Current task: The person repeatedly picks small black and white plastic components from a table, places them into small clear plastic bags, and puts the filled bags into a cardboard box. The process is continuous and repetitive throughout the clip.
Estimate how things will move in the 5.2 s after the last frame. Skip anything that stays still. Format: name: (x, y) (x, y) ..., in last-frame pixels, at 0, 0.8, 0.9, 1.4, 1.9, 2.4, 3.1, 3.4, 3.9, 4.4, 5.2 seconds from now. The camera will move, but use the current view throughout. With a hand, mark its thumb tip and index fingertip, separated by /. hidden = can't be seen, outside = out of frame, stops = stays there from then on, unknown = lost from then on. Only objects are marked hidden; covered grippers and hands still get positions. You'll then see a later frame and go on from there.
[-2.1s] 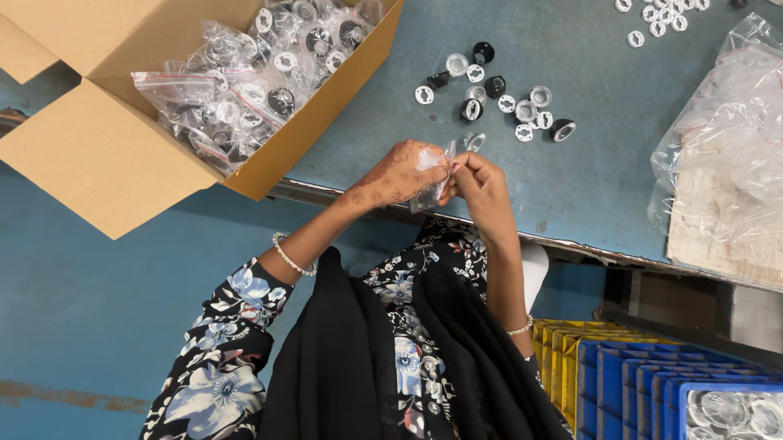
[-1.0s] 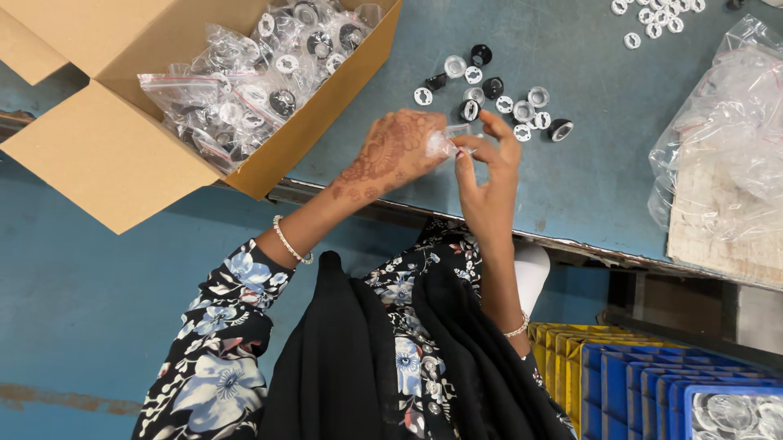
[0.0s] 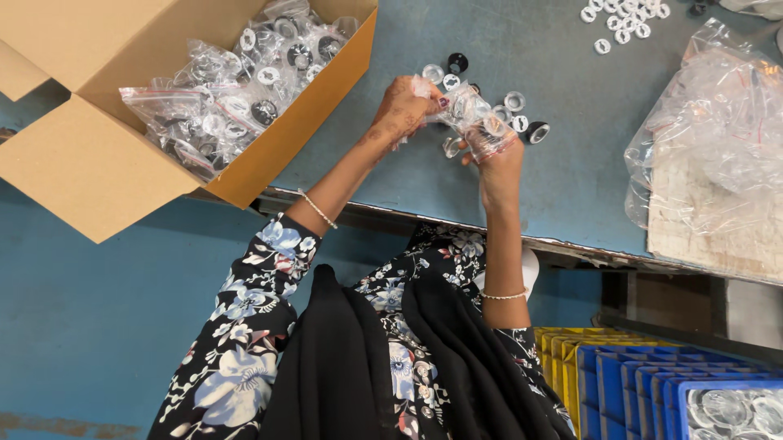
small clear zip bag of parts: (475, 120) (479, 102) (474, 90) (488, 63) (406, 100) (366, 99) hidden hidden hidden hidden hidden
wad of crumpled empty plastic bags: (420, 93) (439, 68) (429, 53) (469, 24) (361, 118) (361, 107) (374, 158) (346, 147) (343, 140) (353, 132) (424, 161)
small clear zip bag of parts: hidden hidden hidden hidden hidden hidden hidden (239, 37) (438, 83) (452, 123) (443, 145)
small clear zip bag of parts: hidden hidden hidden hidden hidden hidden hidden (184, 34) (383, 76) (434, 137) (434, 137)
left hand: (446, 102)/(444, 103) (446, 73)/(445, 69) (442, 57)/(438, 56) (498, 19)/(471, 10) (377, 104)/(368, 104) (346, 90)/(378, 74) (374, 107)/(373, 118) (348, 109)/(371, 126) (356, 102)/(379, 111) (382, 129)/(380, 131) (428, 154)/(414, 147)
right hand: (469, 129)/(469, 118) (485, 132)/(483, 125) (490, 138)/(488, 135) (518, 132)/(520, 127) outside (373, 88)/(365, 73) (211, 73)/(223, 52) (250, 17)/(267, 21) (459, 60)/(460, 66) (456, 124)/(460, 122) (443, 168)/(439, 179)

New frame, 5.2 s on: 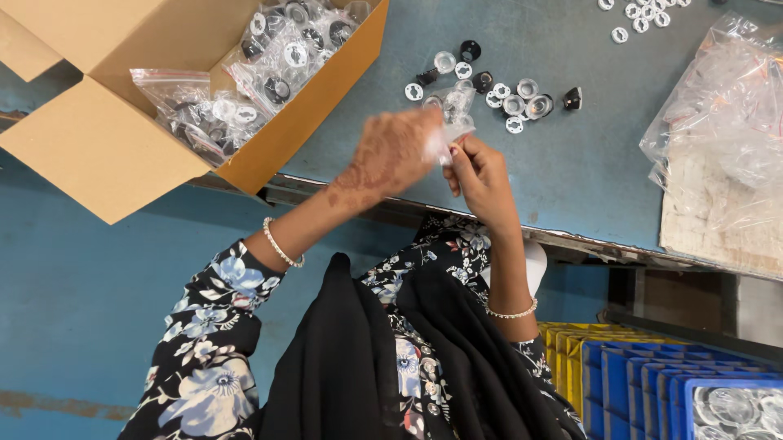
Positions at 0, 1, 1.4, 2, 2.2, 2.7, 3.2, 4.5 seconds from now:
wad of crumpled empty plastic bags: (436, 143) (417, 103) (466, 79) (498, 31) (502, 29) (503, 18) (400, 42) (399, 143)
small clear zip bag of parts: (455, 128) (485, 128) (510, 111) (521, 80) (520, 79) (513, 57) (410, 57) hidden
small clear zip bag of parts: (438, 110) (438, 110) (438, 110) (438, 110) (438, 110) (438, 110) (438, 110) (454, 136)
tiny clear hardware packet: hidden hidden hidden hidden hidden (526, 106) (534, 55) hidden
left hand: (440, 136)/(426, 129) (451, 107)/(454, 106) (484, 90)/(478, 89) (512, 36)/(499, 33) (513, 30)/(499, 27) (528, 26)/(499, 18) (423, 46)/(420, 42) (427, 145)/(429, 145)
right hand: (454, 152)/(449, 163) (480, 140)/(482, 120) (516, 111)/(511, 102) (540, 103)/(531, 99) (539, 106)/(531, 104) (537, 108)/(533, 110) (553, 47)/(549, 51) (479, 150)/(485, 129)

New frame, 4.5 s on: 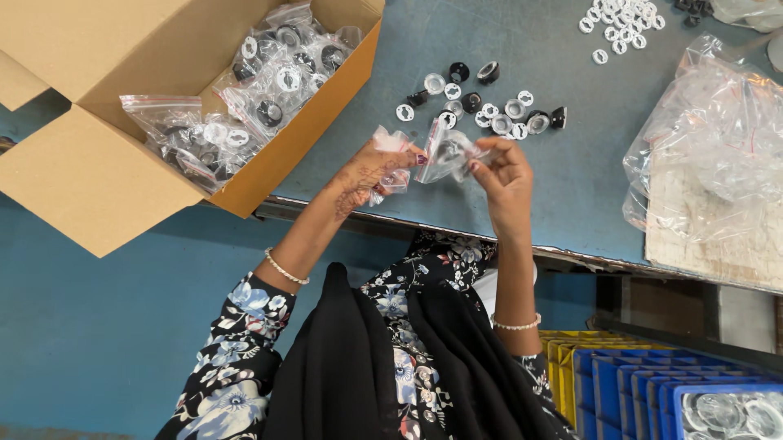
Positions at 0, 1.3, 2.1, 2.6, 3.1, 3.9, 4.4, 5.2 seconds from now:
wad of crumpled empty plastic bags: (391, 156) (426, 169) (447, 168) (401, 154) (416, 141) (461, 105) (453, 90) (450, 88)
small clear zip bag of parts: (448, 153) (440, 195) (469, 168) (477, 172) (477, 162) (513, 121) (509, 114) (507, 105)
left hand: (419, 158)/(421, 158) (442, 182)/(432, 184) (463, 178)/(453, 159) (432, 148)/(431, 153) (437, 151)/(444, 145) (482, 107)/(480, 109) (478, 92)/(476, 90) (476, 88)/(474, 89)
right hand: (471, 164)/(477, 143) (456, 178)/(453, 200) (462, 182)/(459, 162) (460, 177)/(456, 156) (464, 163)/(464, 149) (502, 131)/(505, 117) (494, 129)/(498, 112) (506, 122)/(510, 114)

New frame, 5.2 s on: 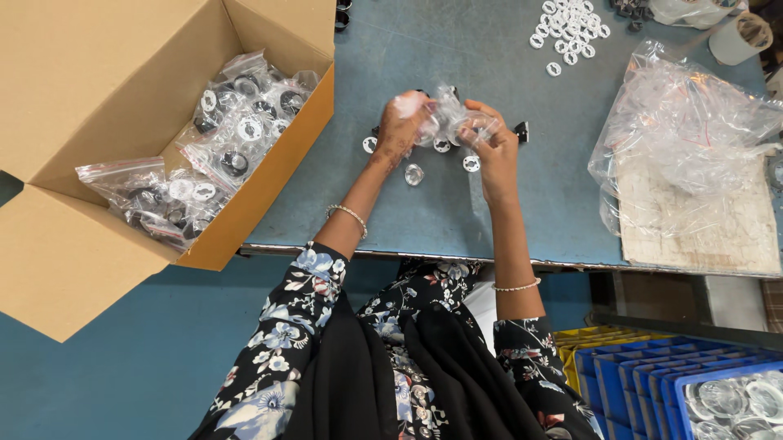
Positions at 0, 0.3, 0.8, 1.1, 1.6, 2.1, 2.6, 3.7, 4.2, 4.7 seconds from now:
wad of crumpled empty plastic bags: (409, 108) (416, 112) (424, 113) (415, 101) (424, 110) (424, 106) (397, 92) (392, 90) (412, 104) (396, 106)
small clear zip bag of parts: (455, 120) (464, 117) (468, 119) (459, 118) (463, 125) (461, 123) (453, 102) (440, 84) (466, 84) (477, 83)
left hand: (432, 105)/(431, 105) (442, 114)/(442, 115) (447, 109)/(449, 113) (440, 99)/(440, 103) (445, 107)/(444, 109) (441, 102)/(441, 103) (417, 83)/(419, 95) (409, 88)/(408, 87) (436, 94)/(436, 70) (415, 81)/(423, 88)
right hand: (463, 133)/(465, 126) (465, 125)/(465, 111) (464, 120)/(469, 102) (461, 132)/(461, 120) (458, 138)/(457, 117) (453, 132)/(450, 111) (498, 121)/(497, 115) outside (476, 85)/(478, 75) (498, 70)/(500, 75)

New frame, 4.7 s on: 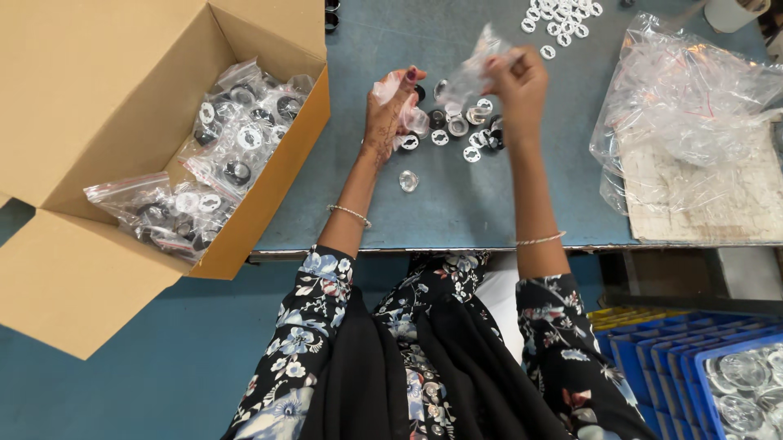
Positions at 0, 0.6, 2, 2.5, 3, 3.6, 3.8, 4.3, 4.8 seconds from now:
wad of crumpled empty plastic bags: (394, 100) (405, 112) (666, 109) (666, 93) hidden hidden hidden hidden hidden
small clear zip bag of parts: (475, 71) (413, 108) hidden hidden hidden hidden hidden hidden hidden
bunch of filled zip bags: hidden hidden hidden hidden hidden hidden hidden (222, 133) (165, 110)
large clear plastic bag: (685, 104) (685, 104) (735, 87) (745, 89) (751, 89) (645, 132) stops
left hand: (411, 73)/(420, 79) (389, 92)/(450, 74) (741, 127)/(754, 120) (727, 150)/(739, 150) (683, 165)/(700, 127) (147, 94)/(100, 82) (223, 166)/(221, 104) (259, 155)/(250, 109) (162, 106)/(138, 116)
right hand: (496, 56)/(498, 61) (396, 140)/(407, 102) (667, 116)/(664, 110) (633, 112)/(663, 97) (623, 110)/(646, 82) (510, 208)/(499, 198) (432, 201)/(424, 194) (388, 192)/(386, 163) (436, 155)/(432, 135)

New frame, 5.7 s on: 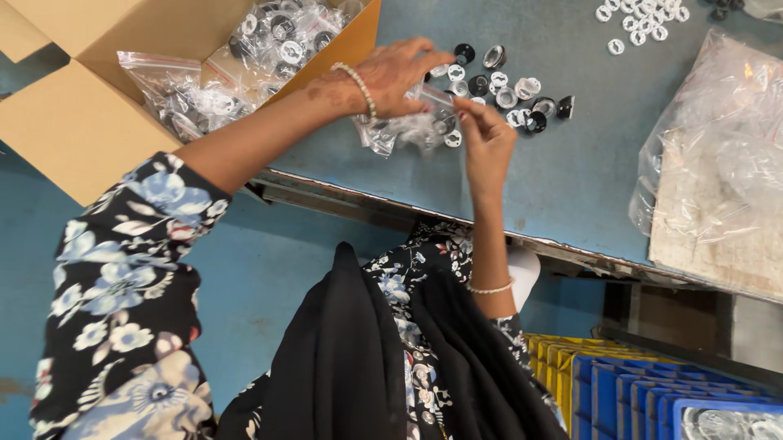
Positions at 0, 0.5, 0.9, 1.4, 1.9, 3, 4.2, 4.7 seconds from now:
small clear zip bag of parts: (436, 110) (509, 134) (480, 170) (481, 180) (495, 170) (533, 167) (528, 112) (536, 111)
left hand: (418, 114)/(440, 66) (492, 130)/(486, 128) (481, 160)/(479, 167) (482, 179)/(474, 186) (483, 159)/(467, 157) (520, 166)/(524, 144) (535, 79)/(534, 82) (534, 76)/(534, 72)
right hand: (463, 115)/(457, 102) (535, 125)/(544, 126) (512, 162)/(500, 177) (497, 172)/(487, 185) (497, 174)/(498, 190) (516, 161)/(530, 134) (528, 133)/(525, 113) (549, 113)/(536, 100)

